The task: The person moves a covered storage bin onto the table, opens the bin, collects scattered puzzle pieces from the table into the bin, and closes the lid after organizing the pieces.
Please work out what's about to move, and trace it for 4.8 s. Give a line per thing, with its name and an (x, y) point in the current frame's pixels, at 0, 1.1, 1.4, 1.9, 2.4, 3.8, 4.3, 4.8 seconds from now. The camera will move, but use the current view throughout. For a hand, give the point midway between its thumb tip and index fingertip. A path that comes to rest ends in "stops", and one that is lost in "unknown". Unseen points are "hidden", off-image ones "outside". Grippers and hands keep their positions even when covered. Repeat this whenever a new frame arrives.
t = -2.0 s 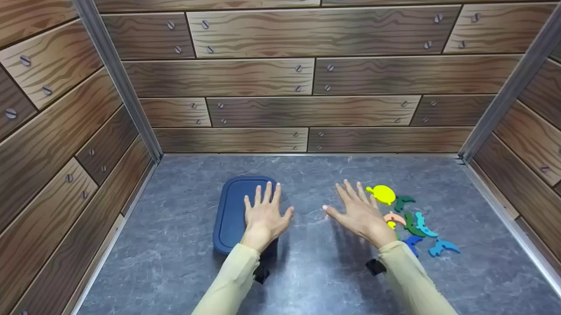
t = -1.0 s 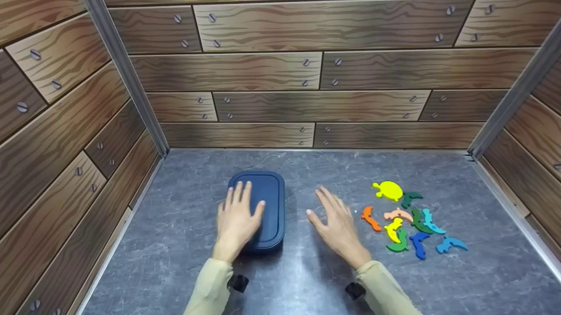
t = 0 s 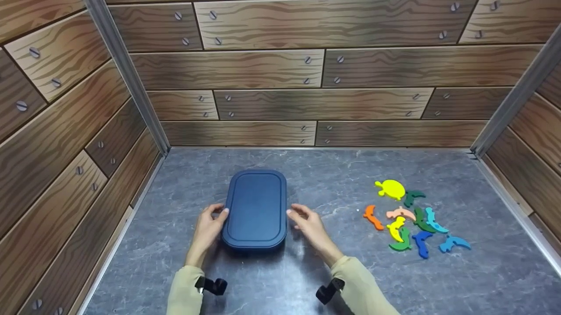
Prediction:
dark blue bin lid: (256, 208) (256, 208) (260, 208) (266, 210) (271, 212) (290, 215) (298, 215) (305, 215)
dark blue storage bin: (257, 216) (258, 216) (260, 216) (266, 218) (272, 220) (290, 223) (298, 224) (304, 224)
left hand: (236, 210) (238, 218) (241, 219) (246, 221) (252, 222) (270, 227) (277, 228) (283, 227)
right hand: (298, 211) (294, 218) (297, 220) (303, 221) (308, 222) (327, 226) (334, 227) (340, 227)

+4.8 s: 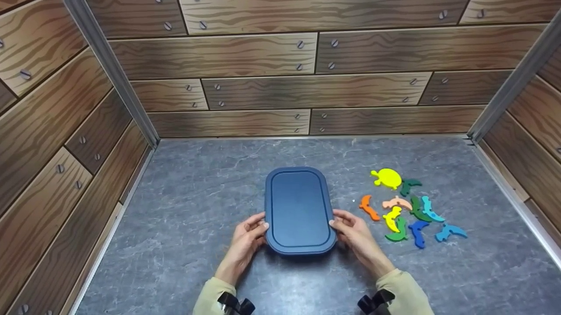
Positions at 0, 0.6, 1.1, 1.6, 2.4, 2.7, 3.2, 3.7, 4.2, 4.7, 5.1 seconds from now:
dark blue bin lid: (299, 209) (306, 209) (314, 209) (322, 209) (328, 209) stops
dark blue storage bin: (299, 217) (306, 216) (314, 216) (321, 217) (327, 217) stops
left hand: (277, 221) (285, 221) (292, 221) (299, 221) (304, 221) stops
right hand: (336, 219) (345, 218) (353, 218) (360, 219) (366, 218) (366, 218) (366, 221) (369, 219) (369, 221) stops

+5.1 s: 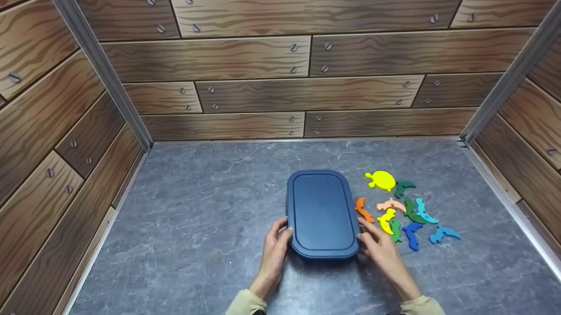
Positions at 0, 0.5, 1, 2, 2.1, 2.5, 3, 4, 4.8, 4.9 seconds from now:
dark blue bin lid: (321, 212) (322, 211) (322, 210) (324, 208) (323, 207) (316, 205) (306, 202) (288, 201) (274, 203) (271, 203)
left hand: (299, 224) (299, 224) (299, 224) (298, 222) (297, 221) (291, 219) (280, 218) (263, 217) (250, 219) (248, 219)
right hand: (365, 227) (364, 226) (363, 223) (365, 220) (364, 220) (359, 218) (347, 217) (329, 217) (314, 219) (313, 219)

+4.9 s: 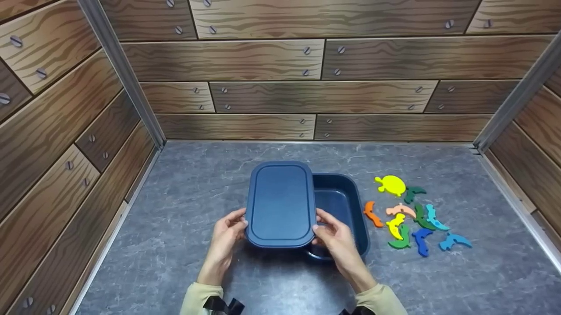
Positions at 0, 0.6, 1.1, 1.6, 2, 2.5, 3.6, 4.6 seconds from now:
dark blue bin lid: (280, 203) (269, 205) (258, 207) (255, 208) (253, 210) (253, 215) (251, 220) (252, 220)
left hand: (257, 218) (246, 221) (237, 222) (234, 224) (232, 226) (231, 230) (234, 237) (235, 238)
right hand: (321, 220) (309, 224) (298, 227) (290, 235) (283, 243) (280, 248) (279, 252) (279, 255)

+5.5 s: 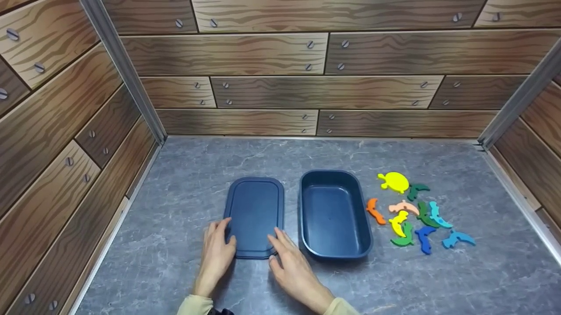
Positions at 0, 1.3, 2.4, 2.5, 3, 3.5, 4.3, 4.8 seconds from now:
left hand: (242, 229) (295, 231) (312, 218) stops
right hand: (279, 246) (331, 225) (371, 221) (371, 222) (370, 222) (370, 222) (377, 214) (381, 210)

